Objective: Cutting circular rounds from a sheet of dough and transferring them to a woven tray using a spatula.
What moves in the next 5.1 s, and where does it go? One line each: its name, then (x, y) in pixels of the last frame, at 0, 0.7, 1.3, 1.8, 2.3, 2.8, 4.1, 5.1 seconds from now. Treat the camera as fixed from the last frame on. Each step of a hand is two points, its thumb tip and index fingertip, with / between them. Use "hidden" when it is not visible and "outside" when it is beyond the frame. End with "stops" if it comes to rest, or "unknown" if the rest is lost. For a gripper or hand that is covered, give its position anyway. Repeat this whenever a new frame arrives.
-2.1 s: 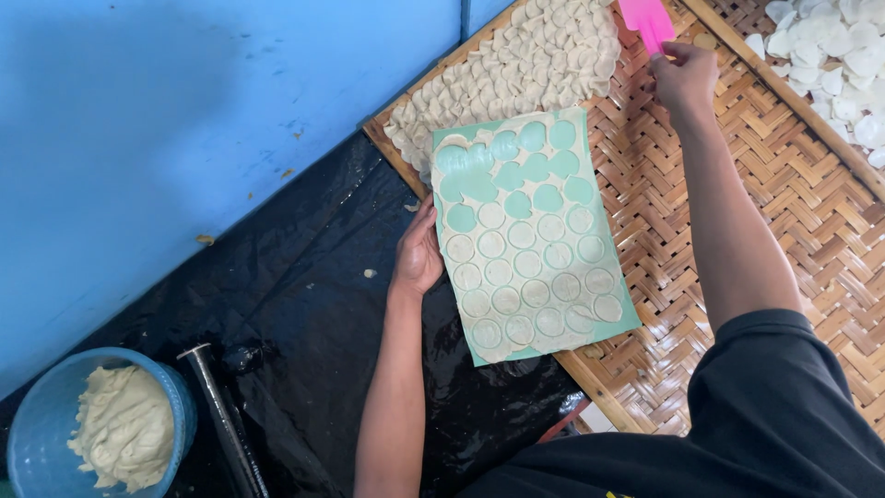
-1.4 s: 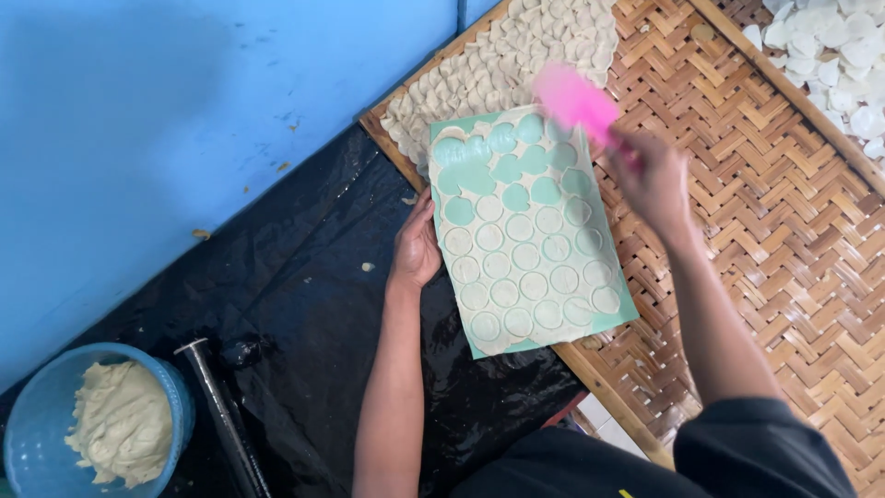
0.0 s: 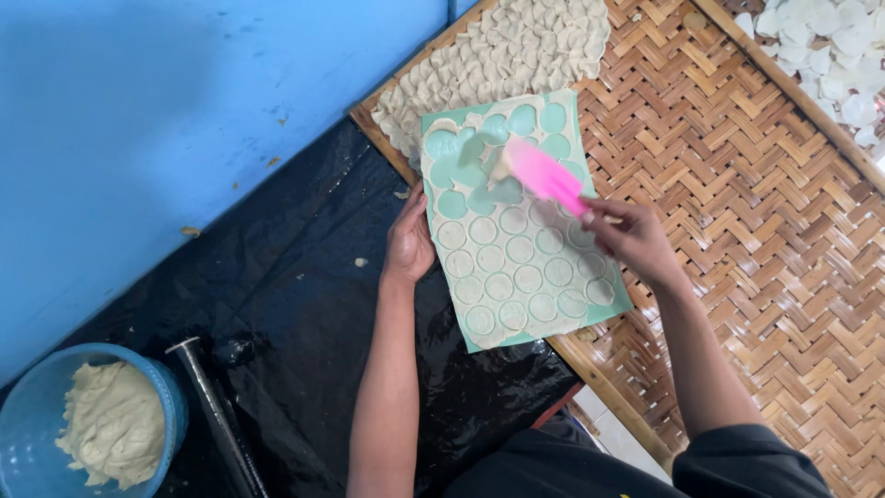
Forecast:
pink spatula: (550, 180) (651, 1) (654, 4) (574, 158) (573, 221) (573, 223) outside (661, 10)
right hand: (588, 221)/(579, 201) (652, 27)/(655, 19) (664, 37)/(669, 15) (603, 190)/(606, 173) (606, 259)/(604, 237) (607, 255)/(605, 235) (659, 20)/(663, 10) (677, 49)/(677, 27)

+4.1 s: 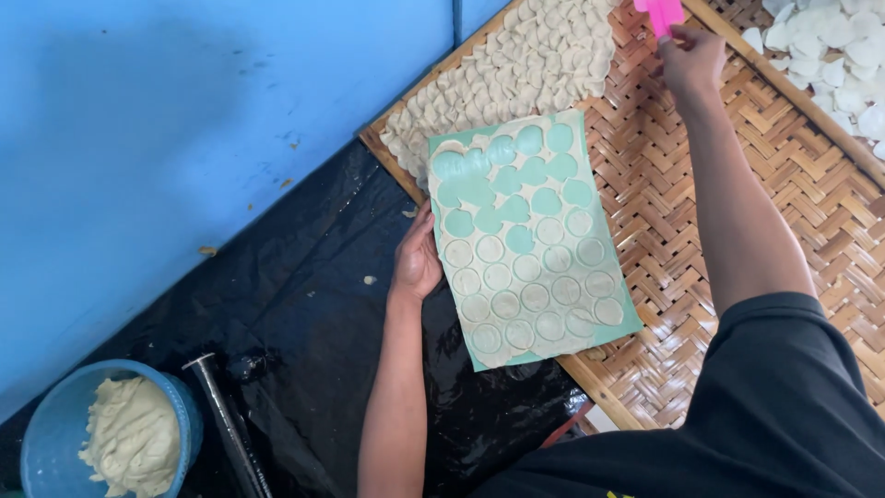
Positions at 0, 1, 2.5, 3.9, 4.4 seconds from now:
pink spatula: (664, 15) (664, 31) (537, 246) (690, 11) (532, 188)
right hand: (662, 38)/(666, 29) (680, 68)/(680, 46) (583, 277)/(573, 261) (709, 21)/(700, 16) (577, 214)/(567, 199)

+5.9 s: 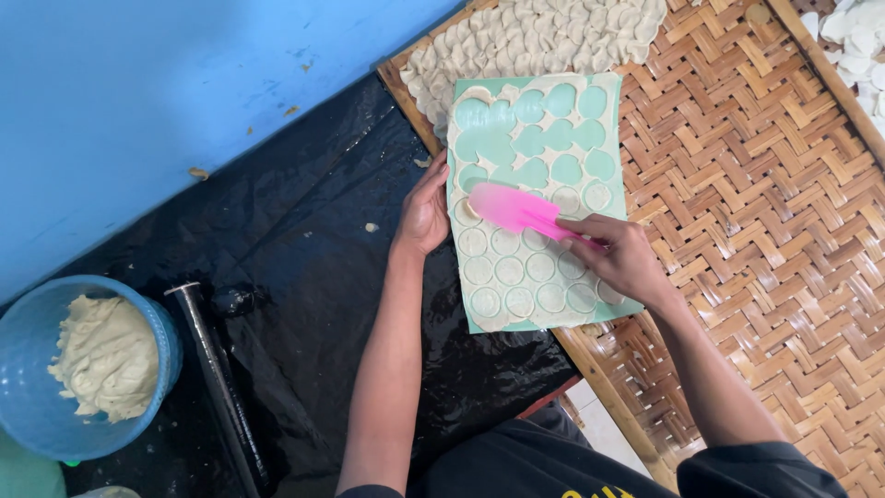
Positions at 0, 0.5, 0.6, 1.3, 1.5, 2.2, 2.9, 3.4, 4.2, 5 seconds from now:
pink spatula: (526, 213) (533, 206) (530, 208) (444, 177) (443, 171) (561, 162) (620, 218) (618, 218) (627, 183) outside
dough round: (566, 201) (566, 201) (566, 201) (566, 201) (566, 201) (566, 201) (566, 201) (566, 201) (591, 151) hidden
left hand: (445, 168)/(458, 144) (444, 167)/(457, 144) (443, 167)/(457, 145) (439, 174)/(453, 156) (440, 174)/(453, 164) (443, 169)/(458, 147) stops
right hand: (566, 244)/(557, 223) (573, 242)/(564, 224) (571, 240)/(565, 219) (472, 221)/(491, 198) (473, 213)/(491, 194) (584, 206)/(587, 195) (636, 263)/(645, 243) (639, 259)/(646, 245) (652, 229)/(639, 228) outside/(731, 1)

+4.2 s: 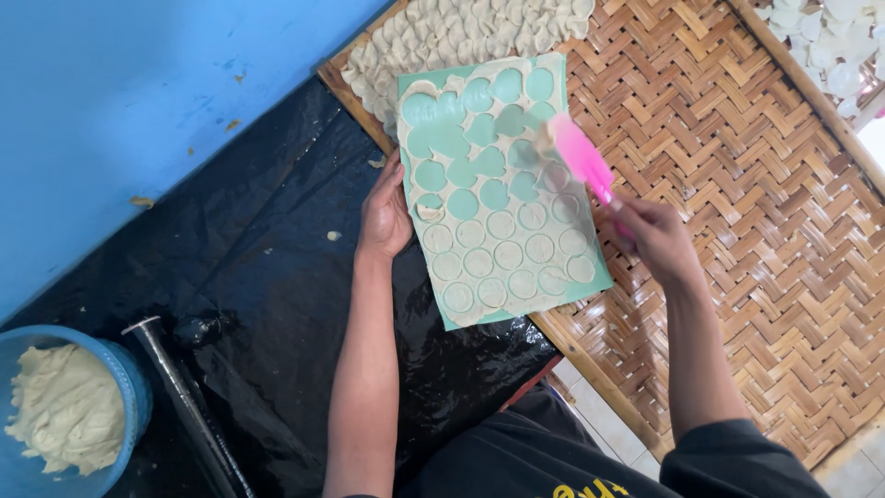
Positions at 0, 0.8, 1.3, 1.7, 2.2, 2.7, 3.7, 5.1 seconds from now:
pink spatula: (586, 163) outside outside outside (610, 203) (601, 199) outside (606, 147)
right hand: (616, 207)/(604, 208) outside outside (661, 38)/(664, 18) (631, 246)/(639, 227) (618, 238)/(625, 222) (665, 3)/outside (621, 199)/(628, 176)

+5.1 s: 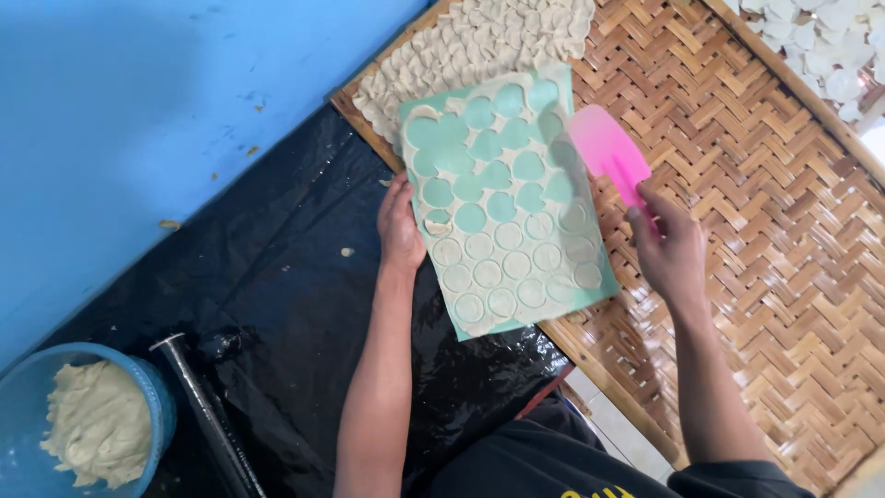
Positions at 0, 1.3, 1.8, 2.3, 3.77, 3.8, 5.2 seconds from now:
pink spatula: (617, 160) (578, 190) outside outside (607, 200) (606, 200) outside
green mat with cut dough sheet: (503, 205) (490, 185) (499, 192) (497, 192) (491, 188) (491, 188) (497, 195)
dough round: (539, 225) (535, 167) hidden hidden hidden hidden hidden
dough round: (573, 217) (573, 217) (573, 217) (573, 217) (573, 217) (579, 169) hidden
left hand: (409, 184)/(417, 169) (389, 187)/(397, 169) (399, 191)/(405, 173) (396, 191)/(402, 174) (392, 188)/(398, 168) (392, 189)/(398, 169) (395, 193)/(403, 175)
right hand: (634, 210)/(640, 188) (613, 233)/(607, 222) (653, 22)/(660, 14) (658, 17)/outside (631, 241)/(635, 225) (630, 240)/(634, 226) (648, 28)/(653, 2)

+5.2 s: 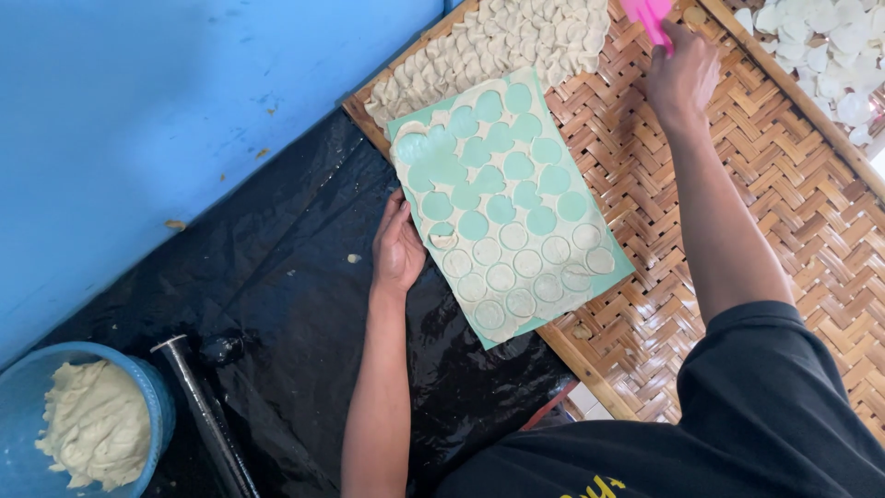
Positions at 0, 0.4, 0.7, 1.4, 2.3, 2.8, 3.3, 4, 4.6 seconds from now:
pink spatula: (650, 14) (649, 73) (639, 190) (527, 269) (620, 197) (636, 164) (571, 181) (577, 187) (523, 204)
green mat with cut dough sheet: (505, 209) (503, 206) (513, 214) (476, 151) (535, 150) (504, 202) (488, 219) (472, 222) (470, 226)
left hand: (404, 205)/(412, 186) (406, 202)/(420, 181) (427, 212)/(442, 194) (404, 220)/(400, 191) (435, 260)/(437, 239) (378, 213)/(424, 203) (388, 222)/(420, 206) (384, 224)/(408, 206) (385, 224)/(406, 206)
right hand: (660, 48)/(666, 22) (662, 130)/(672, 102) (644, 243)/(656, 225) (478, 291)/(478, 273) (528, 246)/(527, 261) (600, 243)/(594, 224) (581, 236)/(583, 232) (580, 249)/(594, 233) (577, 246)/(576, 217)

